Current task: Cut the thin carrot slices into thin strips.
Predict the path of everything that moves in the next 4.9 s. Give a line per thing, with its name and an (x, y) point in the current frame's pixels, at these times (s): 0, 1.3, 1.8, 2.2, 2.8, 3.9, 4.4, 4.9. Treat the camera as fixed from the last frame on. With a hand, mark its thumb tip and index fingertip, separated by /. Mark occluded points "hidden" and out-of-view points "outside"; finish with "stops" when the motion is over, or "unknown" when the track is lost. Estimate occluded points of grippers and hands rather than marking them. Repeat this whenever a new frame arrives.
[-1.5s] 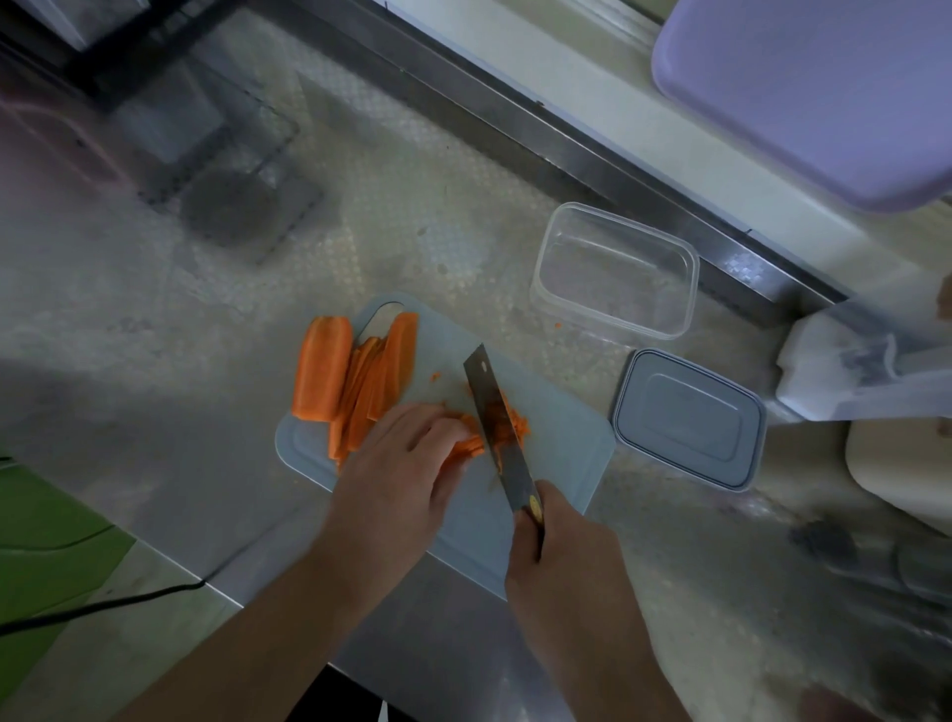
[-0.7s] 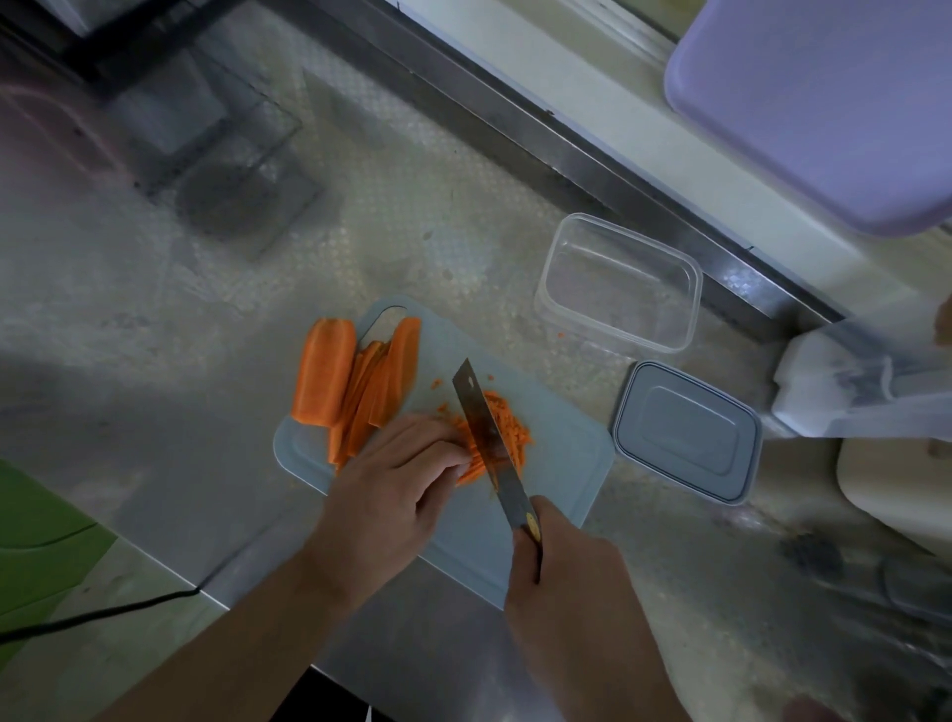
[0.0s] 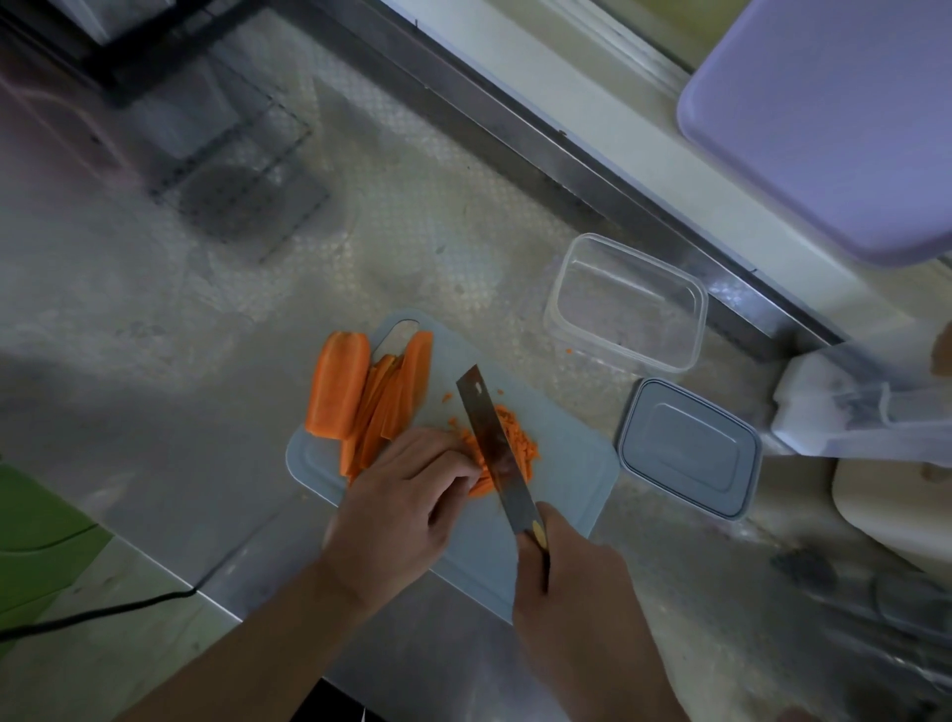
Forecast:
left hand: (466, 476)/(469, 476) (464, 478)/(464, 478) (464, 479)/(467, 477) (464, 480)/(464, 478) (464, 480)/(464, 481) (462, 481)/(465, 455) (458, 477)/(461, 465) (454, 475)/(455, 470)
right hand: (526, 525)/(510, 527) (503, 512)/(489, 501) (520, 526)/(498, 524) (515, 525)/(495, 522) (502, 520)/(486, 503) (506, 520)/(489, 507) (516, 523)/(499, 527) (510, 525)/(493, 520)

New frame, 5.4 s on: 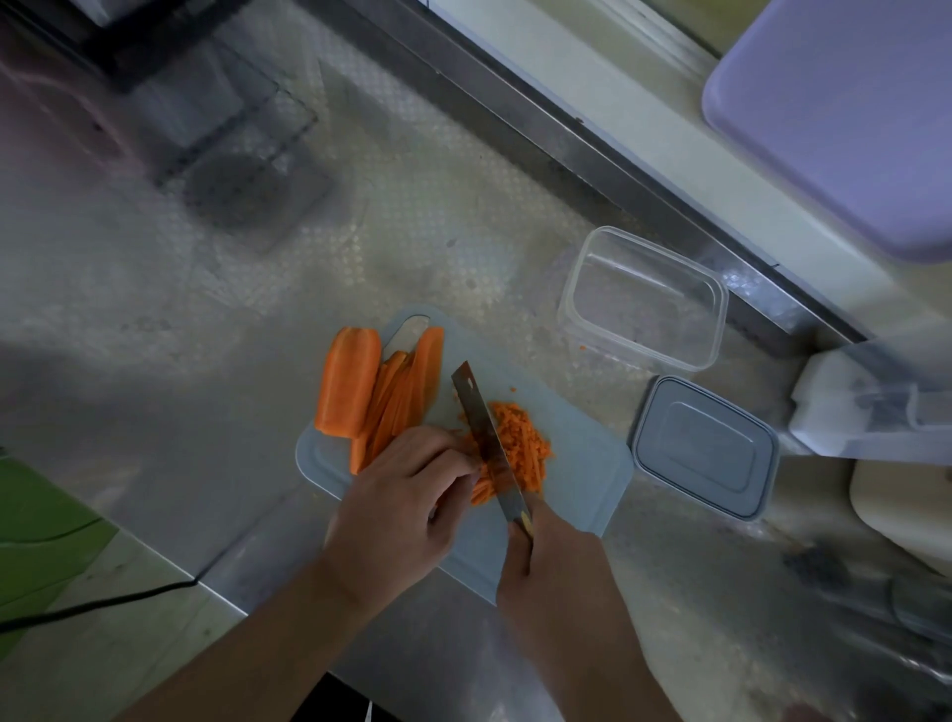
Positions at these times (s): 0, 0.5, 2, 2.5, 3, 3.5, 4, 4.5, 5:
kitchen knife: (492, 450) (516, 459) (510, 460) (500, 473) (487, 463) (500, 462) (492, 469) stops
right hand: (511, 516)/(494, 502) (534, 533)/(520, 550) (526, 533)/(508, 542) (518, 544)/(512, 553) (503, 533)/(492, 499) (519, 536)/(501, 525) (511, 538)/(499, 519) (501, 536)/(488, 502) (508, 539)/(492, 534)

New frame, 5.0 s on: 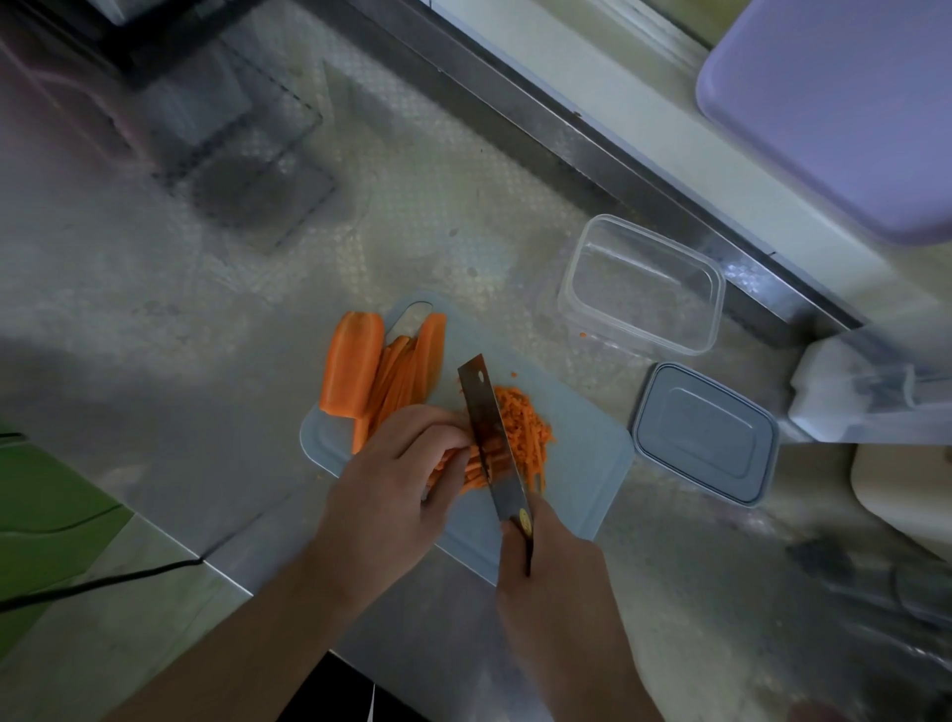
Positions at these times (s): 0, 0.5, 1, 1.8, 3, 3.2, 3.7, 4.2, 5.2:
left hand: (462, 452)/(463, 445) (455, 457)/(460, 452) (455, 459)/(458, 457) (452, 460)/(454, 458) (452, 462)/(451, 460) (450, 464)/(451, 462) (456, 459)/(454, 457) (446, 461)/(449, 454) (443, 458)/(446, 456)
right hand: (510, 517)/(494, 512) (514, 529)/(509, 541) (506, 520)/(496, 528) (505, 522)/(490, 530) (496, 527)/(484, 537) (492, 526)/(477, 523) (507, 537)/(496, 561) (498, 538)/(484, 545) (494, 533)/(480, 544)

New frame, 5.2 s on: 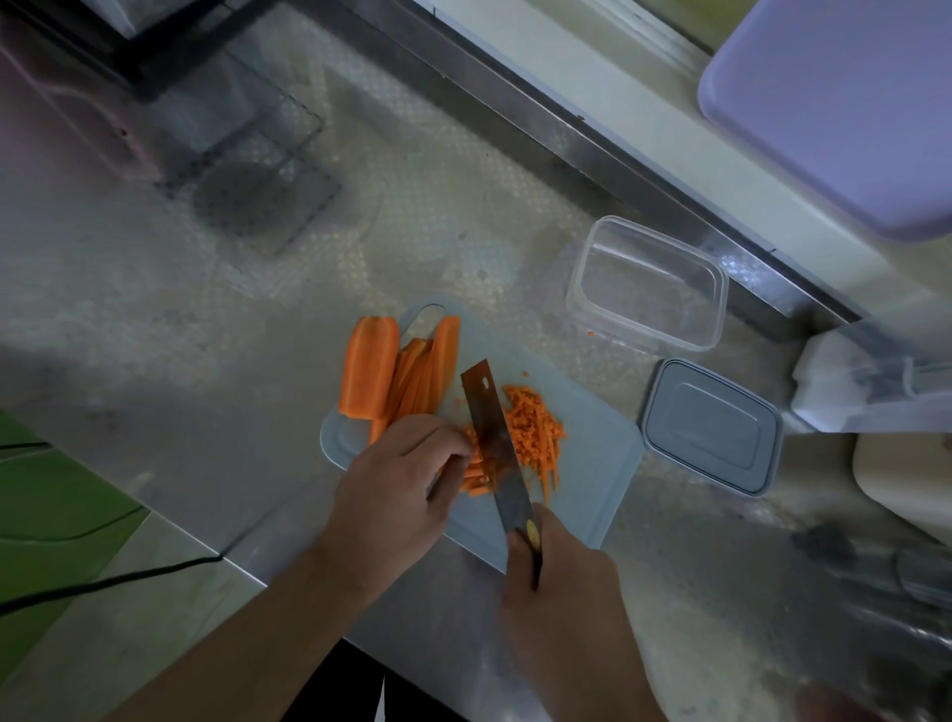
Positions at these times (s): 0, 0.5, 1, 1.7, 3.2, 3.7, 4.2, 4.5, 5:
left hand: (461, 457)/(464, 455) (460, 457)/(463, 457) (464, 464)/(468, 460) (476, 503)/(468, 462) (469, 461)/(470, 456) (466, 463)/(469, 459) (463, 458)/(467, 456) stops

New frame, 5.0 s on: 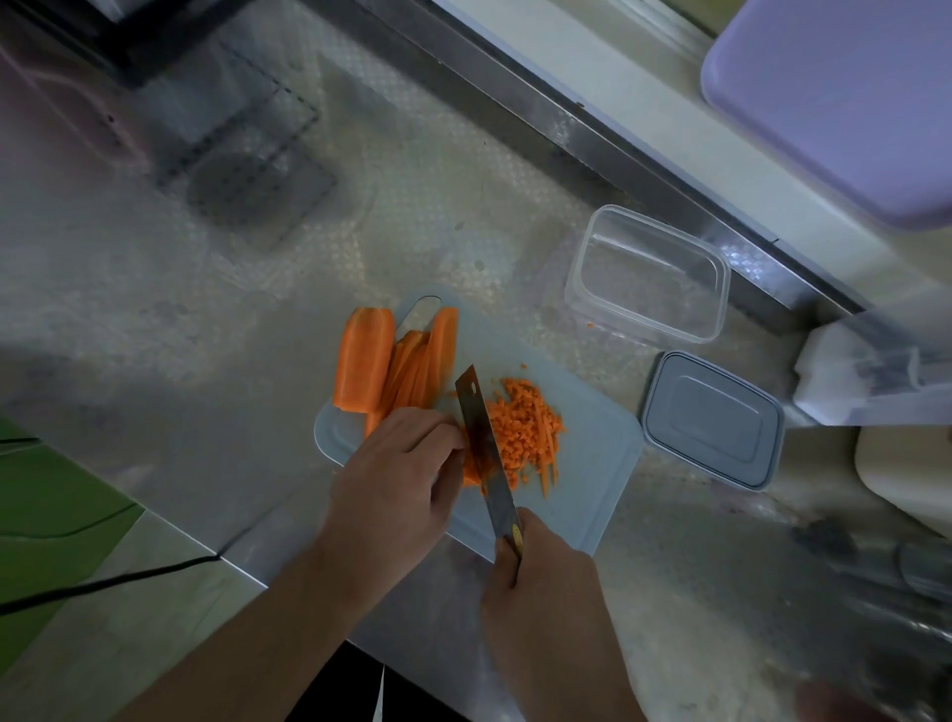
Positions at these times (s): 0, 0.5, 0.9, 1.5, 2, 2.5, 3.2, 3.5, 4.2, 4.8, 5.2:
left hand: (455, 456)/(458, 452) (457, 454)/(460, 452) (456, 456)/(458, 450) (453, 454)/(455, 452) (453, 455)/(454, 450) (453, 454)/(452, 452) (450, 458)/(449, 458) (452, 456)/(453, 454) (464, 501)/(462, 478) (465, 494)/(465, 468) (466, 465)/(469, 458)
right hand: (500, 531)/(489, 542) (506, 527)/(493, 538) (504, 539)/(494, 554) (499, 534)/(491, 559) (506, 536)/(496, 547) (499, 536)/(485, 541) (494, 538)/(483, 540) (491, 540)/(482, 536) (499, 542)/(488, 549) (511, 534)/(502, 547) (511, 521)/(510, 547)

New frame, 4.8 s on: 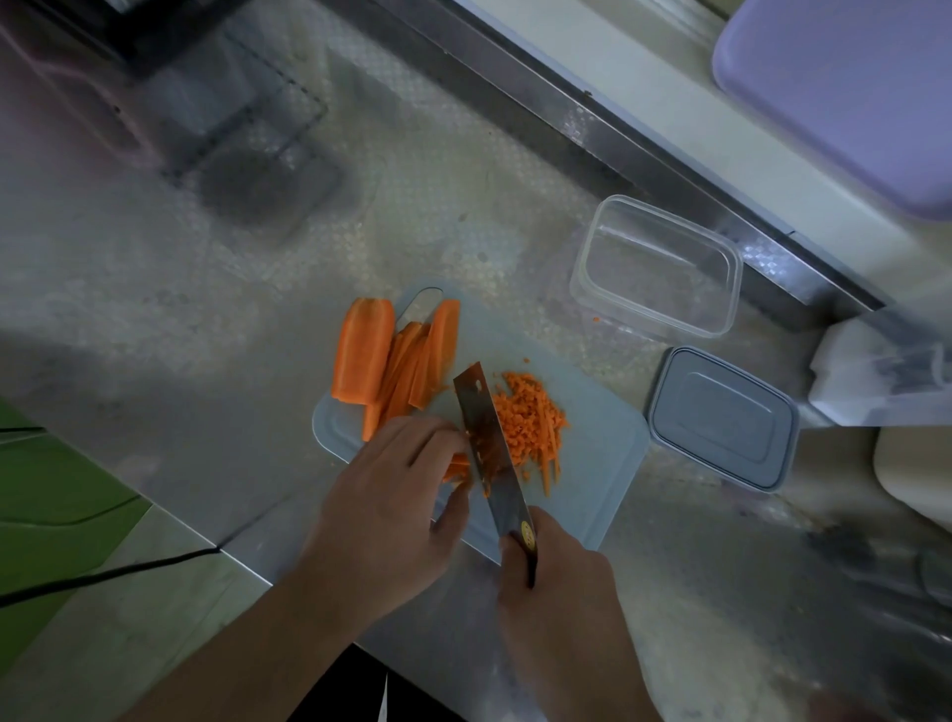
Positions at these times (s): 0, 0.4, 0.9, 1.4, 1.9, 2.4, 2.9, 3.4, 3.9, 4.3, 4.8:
left hand: (463, 489)/(464, 462) (465, 459)/(468, 452) (459, 468)/(465, 454) (452, 486)/(462, 447) (457, 478)/(459, 447) (446, 472)/(453, 461) (453, 473)/(451, 463) (447, 466)/(447, 461) stops
right hand: (509, 530)/(500, 543) (510, 517)/(508, 543) (512, 515)/(507, 530) (511, 513)/(510, 532) (516, 526)/(514, 553) (508, 536)/(499, 557) (519, 536)/(512, 555) (515, 517)/(528, 565) (509, 528)/(517, 573) (505, 533)/(512, 579) (506, 537)/(507, 583)

